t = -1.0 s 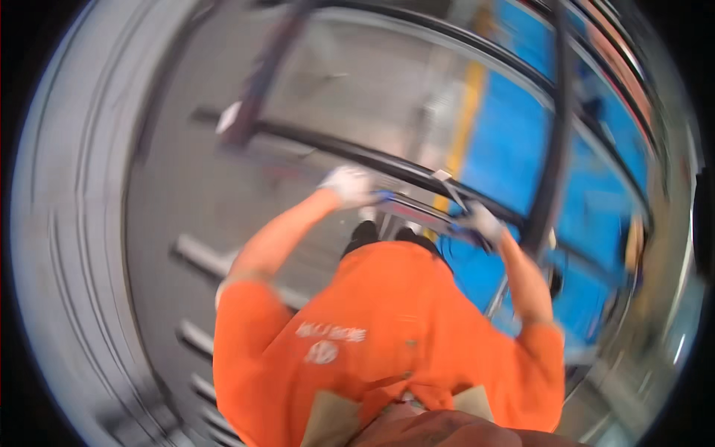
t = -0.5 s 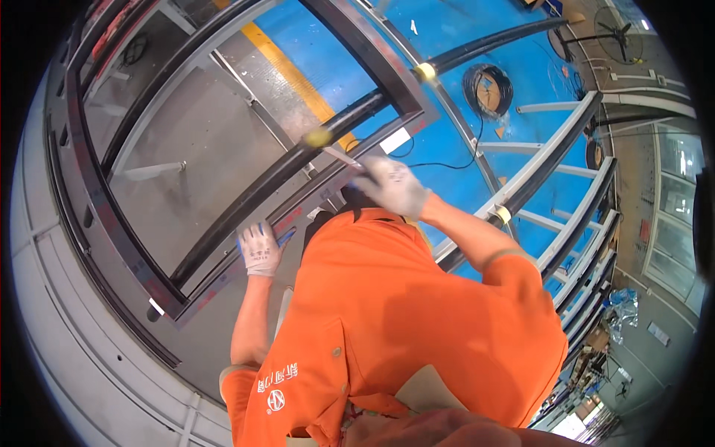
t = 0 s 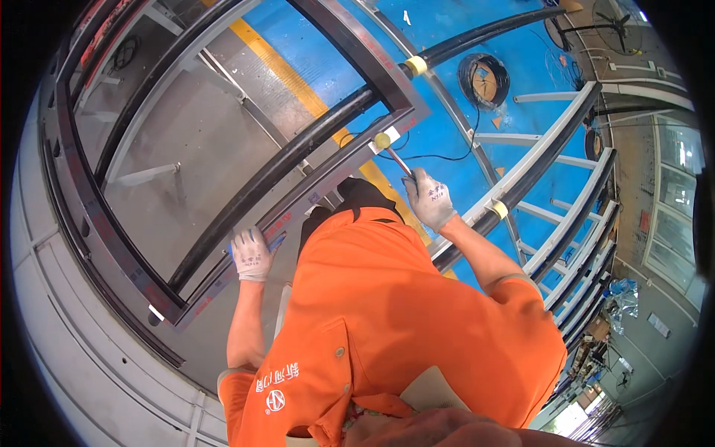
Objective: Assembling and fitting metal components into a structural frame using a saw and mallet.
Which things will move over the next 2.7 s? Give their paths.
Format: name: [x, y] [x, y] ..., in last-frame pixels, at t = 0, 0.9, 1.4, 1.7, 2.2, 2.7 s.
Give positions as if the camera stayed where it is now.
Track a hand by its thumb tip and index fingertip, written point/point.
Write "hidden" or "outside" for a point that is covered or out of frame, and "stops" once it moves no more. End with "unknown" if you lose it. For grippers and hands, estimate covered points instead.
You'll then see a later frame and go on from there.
yellow-headed mallet: [395, 158] [390, 133] [367, 110] [235, 185] [185, 295] [269, 111]
left hand: [280, 237]/[255, 233] [283, 237]/[259, 233] [282, 236]/[262, 231] [280, 220]/[269, 210] [298, 206]/[289, 197] [298, 229]/[269, 212]
right hand: [409, 181]/[415, 178] [411, 158]/[417, 156] [401, 108]/[407, 109] [260, 179]/[263, 174] [191, 284]/[193, 284] [298, 108]/[297, 102]

